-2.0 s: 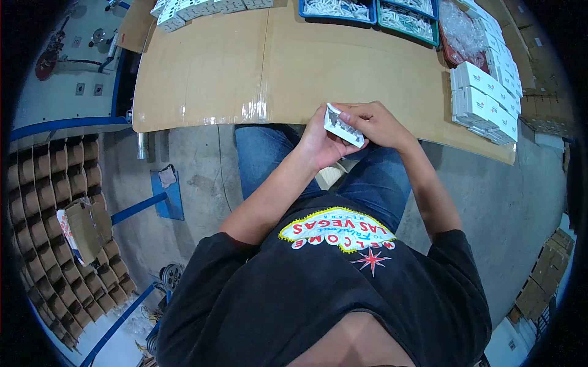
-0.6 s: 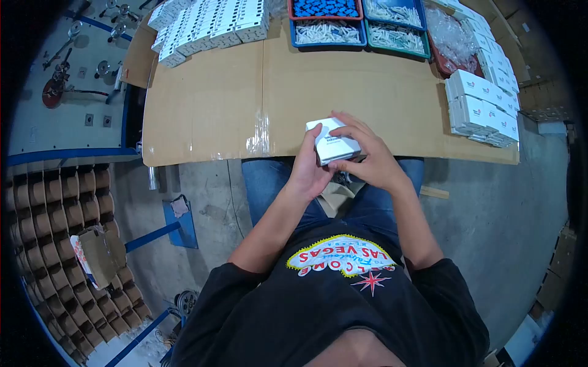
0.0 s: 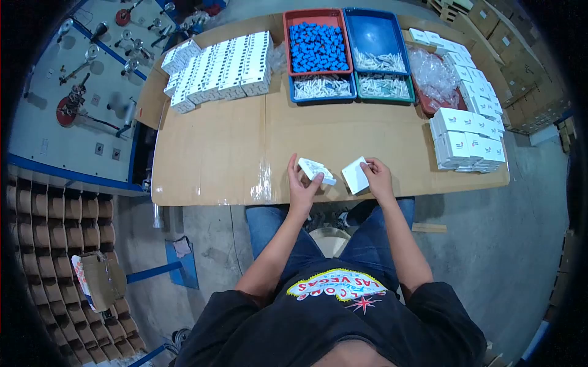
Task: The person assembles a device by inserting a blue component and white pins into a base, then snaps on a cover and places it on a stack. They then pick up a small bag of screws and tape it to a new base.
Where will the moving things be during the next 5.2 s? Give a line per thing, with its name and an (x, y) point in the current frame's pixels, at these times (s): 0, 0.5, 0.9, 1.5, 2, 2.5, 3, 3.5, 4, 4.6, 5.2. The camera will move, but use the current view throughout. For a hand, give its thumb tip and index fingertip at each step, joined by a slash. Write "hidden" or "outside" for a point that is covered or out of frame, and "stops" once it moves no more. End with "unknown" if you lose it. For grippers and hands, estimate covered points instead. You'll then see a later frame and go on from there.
white plastic base with pins: (316, 171) (327, 171) stops
white square cover with logo: (356, 174) (353, 167) (359, 162) stops
small blue component: hidden hidden hidden hidden (302, 18) (334, 108) (339, 157) (322, 159) (320, 159) (319, 160) (311, 172)
left hand: (322, 174)/(299, 156) (334, 192)/(306, 171) (311, 161)/(291, 149) (299, 152)/(284, 141) stops
right hand: (361, 164)/(361, 162) (352, 167)/(355, 159) (354, 135)/(354, 128) (310, 22)/(305, 16) (305, 15)/(305, 16) (346, 105)/(334, 106) (351, 157)/(338, 156) (323, 163)/(325, 154) (320, 165)/(322, 156) (320, 165)/(322, 157) (363, 171)/(378, 154)

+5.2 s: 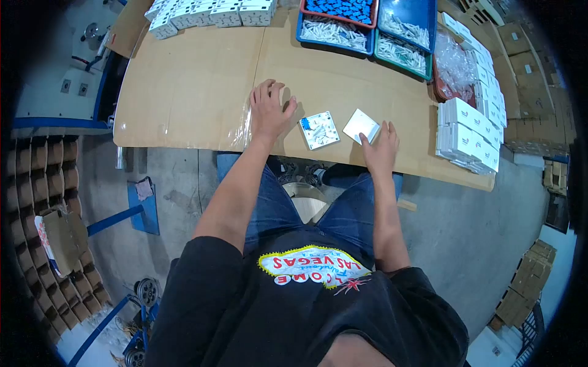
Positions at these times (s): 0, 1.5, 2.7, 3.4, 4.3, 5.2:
white plastic base with pins: (319, 130) (324, 155) (334, 162) (330, 162) stops
white square cover with logo: (362, 128) (377, 207) (371, 205) (389, 173) (343, 174) (344, 173)
small blue component: (305, 124) (339, 142) (350, 149) (344, 154) hidden hidden
left hand: (293, 99)/(282, 86) (326, 164)/(334, 129) (338, 179)/(347, 139) (317, 144)/(345, 145) (324, 146)/(346, 152) (327, 144)/(355, 156)
right hand: (363, 135)/(383, 122) (378, 161)/(369, 168) (374, 205)/(375, 177) (415, 162)/(384, 145) (327, 192)/(335, 158) (334, 195)/(336, 155)

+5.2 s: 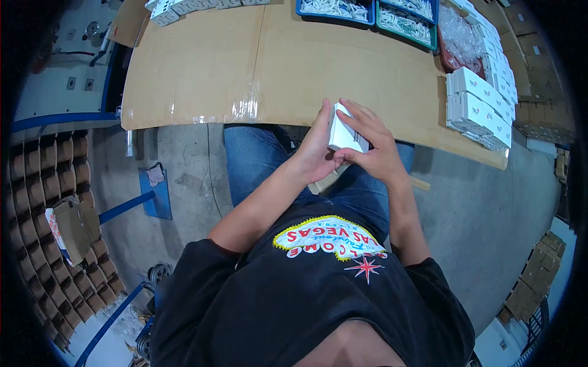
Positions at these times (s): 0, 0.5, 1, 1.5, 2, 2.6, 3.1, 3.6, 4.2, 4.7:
white plastic base with pins: (334, 128) (336, 107) (352, 123) (353, 127) (349, 113) (341, 116) (377, 135) (282, 41) outside outside
white square cover with logo: (348, 131) (338, 102) (347, 137) (349, 135) (345, 130) (346, 130) (380, 136) (287, 50) outside outside
left hand: (329, 103)/(360, 116) (324, 101)/(322, 81) (333, 133)/(333, 104) (337, 140)/(339, 116) (336, 118)/(340, 108) (331, 116)/(335, 102) (263, 118)/(269, 113) (232, 75)/(220, 70) (234, 72)/(219, 67) (242, 73)/(226, 69)
right hand: (339, 155)/(338, 113) (338, 124)/(340, 111) (348, 149)/(347, 128) (354, 142)/(359, 127) (356, 122)/(353, 115) (345, 133)/(368, 107) (369, 139)/(382, 117) (306, 49)/(307, 36) outside outside

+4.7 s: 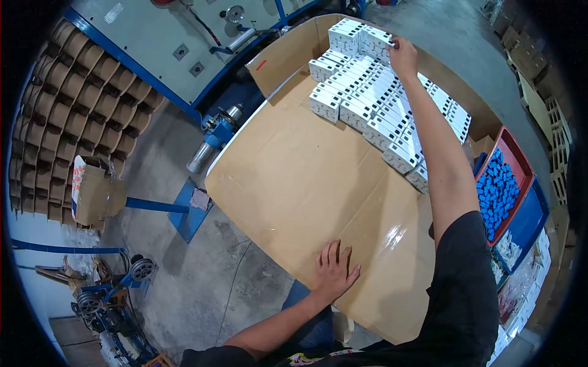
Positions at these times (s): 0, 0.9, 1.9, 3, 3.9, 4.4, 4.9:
white square plastic case: hidden hidden hidden hidden (510, 332) hidden outside
right hand: (387, 45)/(391, 40) (387, 71)/(398, 68) (398, 350)/(398, 346) (425, 360)/(426, 356) (513, 326)/(517, 330) unknown

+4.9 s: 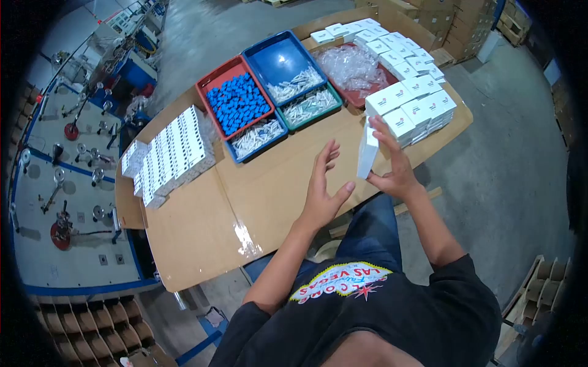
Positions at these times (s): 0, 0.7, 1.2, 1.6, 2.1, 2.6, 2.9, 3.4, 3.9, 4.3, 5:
white square plastic case: (367, 149) (313, 198) (306, 200) (300, 199) (295, 193) (302, 194) (297, 197) (296, 199) (290, 195) (286, 196) (296, 205)
left hand: (351, 180)/(333, 143) (300, 187)/(318, 176) (292, 190)/(309, 185) (287, 189)/(305, 185) (285, 187)/(298, 180) (280, 184)/(304, 179) (283, 189)/(305, 186) (283, 191)/(303, 186) (289, 201)/(275, 180) (297, 207)/(276, 182) (306, 218)/(277, 183)
right hand: (364, 170)/(373, 134) (313, 228)/(309, 174) (312, 222)/(302, 180) (309, 216)/(298, 181) (306, 203)/(292, 174) (302, 208)/(298, 175) (295, 211)/(294, 181) (299, 207)/(295, 185) (294, 213)/(288, 184) (298, 209)/(289, 187) (303, 198)/(295, 179)

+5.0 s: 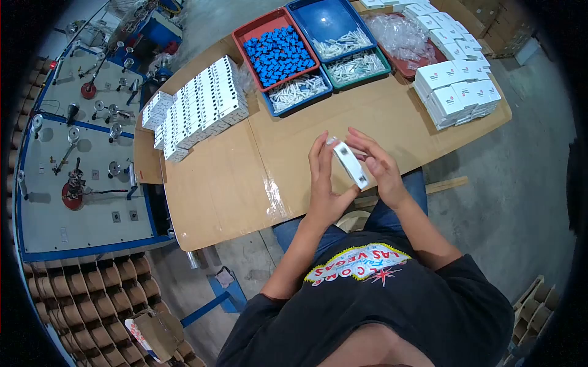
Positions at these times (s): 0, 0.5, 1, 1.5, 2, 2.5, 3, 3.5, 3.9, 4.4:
white square plastic case: (351, 165) (342, 168) (324, 159) (328, 156) (317, 161) (319, 162) (319, 160) (320, 162) (323, 164) (331, 156)
left hand: (358, 181)/(334, 137) (328, 155)/(350, 153) (317, 151)/(322, 144) (346, 177)/(308, 136) (320, 163)/(312, 142) (306, 155)/(325, 150) (311, 155)/(330, 152) (310, 158)/(329, 153) (312, 158)/(329, 153) (351, 178)/(315, 139)
right hand: (362, 158)/(352, 136) (350, 187)/(338, 151) (341, 177)/(332, 151) (343, 167)/(332, 148) (339, 167)/(330, 148) (335, 179)/(325, 153) (330, 173)/(327, 153) (331, 171)/(326, 154) (334, 172)/(327, 156) (346, 165)/(335, 149)

